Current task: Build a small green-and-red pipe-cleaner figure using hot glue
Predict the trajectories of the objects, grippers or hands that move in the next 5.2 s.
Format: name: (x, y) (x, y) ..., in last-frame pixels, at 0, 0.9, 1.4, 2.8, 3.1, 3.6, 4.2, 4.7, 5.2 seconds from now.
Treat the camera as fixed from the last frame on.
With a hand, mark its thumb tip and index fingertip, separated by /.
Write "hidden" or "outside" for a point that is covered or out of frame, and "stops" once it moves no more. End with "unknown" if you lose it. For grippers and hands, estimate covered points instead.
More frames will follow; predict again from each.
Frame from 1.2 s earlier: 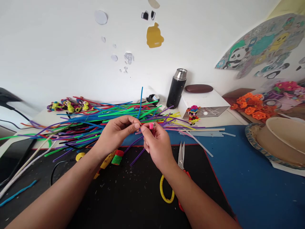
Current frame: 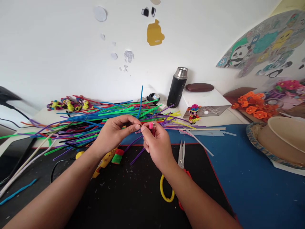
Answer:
pink lighter: (152, 127) (153, 126) (158, 125) (154, 126) (153, 126) (153, 127) (114, 160) (113, 160) (111, 161)
left hand: (145, 126)/(140, 127) (144, 125)/(139, 129) (142, 121)/(136, 125) (141, 122)/(137, 124) (143, 125)/(140, 124) (139, 123)/(135, 124) (165, 135)/(164, 136) (168, 137)/(167, 139) (168, 136)/(165, 139)
right hand: (139, 125)/(143, 130) (141, 124)/(143, 128) (145, 122)/(149, 129) (141, 124)/(145, 129) (140, 125)/(143, 129) (139, 125)/(142, 130) (95, 172)/(109, 169) (96, 186)/(108, 168) (94, 187)/(106, 168)

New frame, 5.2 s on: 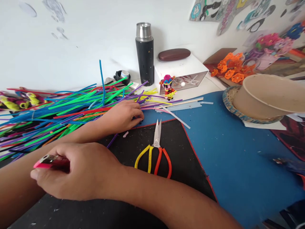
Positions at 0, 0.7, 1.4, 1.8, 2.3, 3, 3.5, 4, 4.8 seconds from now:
pink lighter: (51, 163) (52, 166) (50, 167) (49, 169) (74, 169) (103, 164) (106, 160) (109, 155) (109, 155)
green-and-red pipe-cleaner coil: (81, 152) (81, 152) (81, 152) (81, 152) (81, 152) (83, 152) (79, 150) (88, 154) (92, 159)
left hand: (141, 118)/(141, 121) (136, 115)/(137, 118) (117, 112)/(119, 114) (57, 137)/(66, 135) (15, 136)/(36, 132) (81, 155)/(89, 142) (81, 155)/(86, 143) (91, 159)/(91, 145) (96, 164)/(95, 149)
right hand: (14, 204)/(45, 172) (25, 200)/(50, 175) (23, 184)/(46, 175) (50, 172)/(63, 167) (104, 158)/(104, 159) (124, 156)/(127, 154) (127, 152)/(131, 147) (145, 127)/(144, 127) (144, 123)/(144, 124)

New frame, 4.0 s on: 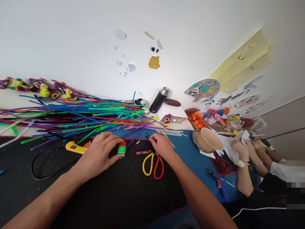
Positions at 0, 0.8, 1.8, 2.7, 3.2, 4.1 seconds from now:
right hand: (151, 140)/(150, 140) (149, 138)/(148, 138) (141, 144)/(140, 147) (137, 160)/(136, 162) (140, 159)/(138, 159) (147, 151)/(146, 152)

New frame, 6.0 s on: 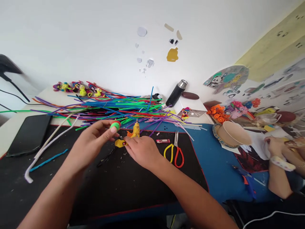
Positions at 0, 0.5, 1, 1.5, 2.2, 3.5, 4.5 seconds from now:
yellow hot glue gun: (132, 135) (134, 135) (126, 132) (140, 138) (158, 138) (159, 128) (160, 143)
green-and-red pipe-cleaner coil: (115, 127) (119, 148) (103, 139) (123, 151) (131, 110) (152, 122) (149, 138)
left hand: (118, 125)/(117, 124) (118, 147)/(122, 143) (99, 137)/(109, 137) (118, 151)/(128, 146) (138, 113)/(129, 112) (161, 124)/(151, 123) (155, 142)/(146, 135)
right hand: (125, 144)/(124, 139) (128, 148)/(123, 139) (124, 158)/(120, 154) (146, 144)/(133, 155) (142, 141)/(131, 141) (137, 154)/(124, 158) (152, 145)/(143, 145)

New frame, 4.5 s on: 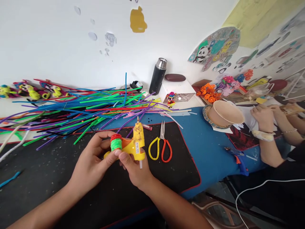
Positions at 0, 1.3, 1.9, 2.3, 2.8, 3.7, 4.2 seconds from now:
yellow hot glue gun: (132, 146) (134, 133) (126, 136) (123, 138) (125, 138) stops
green-and-red pipe-cleaner coil: (116, 142) (103, 128) (110, 139) (111, 142) (114, 141) stops
left hand: (123, 147)/(115, 138) (109, 134)/(104, 122) (114, 147)/(112, 133) (116, 149)/(114, 134) (118, 148)/(115, 133) stops
right hand: (119, 152)/(115, 150) (126, 131)/(119, 140) (113, 138)/(115, 138) (114, 140)/(113, 138) (117, 138)/(116, 142) (115, 140)/(117, 142) (117, 139)/(118, 144)

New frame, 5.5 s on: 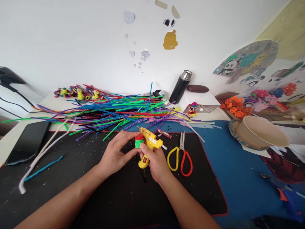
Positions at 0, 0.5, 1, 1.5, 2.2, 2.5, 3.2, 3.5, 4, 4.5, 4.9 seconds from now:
yellow hot glue gun: (150, 142) (150, 143) (151, 143) (150, 143) (150, 144) (149, 143) (147, 145) (129, 150) (108, 172) stops
green-and-red pipe-cleaner coil: (139, 141) (139, 142) (140, 143) (139, 141) (138, 142) (136, 142) (119, 125) (105, 117) (115, 124) (124, 135) (126, 136)
left hand: (140, 148)/(141, 136) (141, 148)/(141, 136) (142, 149)/(141, 138) (142, 148)/(141, 137) (138, 142)/(140, 135) (137, 141)/(138, 136) (116, 122)/(113, 121) (101, 115)/(100, 112) (113, 122)/(115, 120) (123, 130)/(125, 127) (125, 131)/(128, 129)
right hand: (140, 143)/(142, 150) (141, 143)/(141, 151) (140, 143)/(142, 152) (141, 142)/(141, 152) (140, 143)/(140, 149) (140, 142)/(141, 150) (136, 146)/(137, 150) (121, 161)/(129, 159) (114, 173)/(118, 165) (124, 133)/(128, 140) (125, 135)/(129, 142)

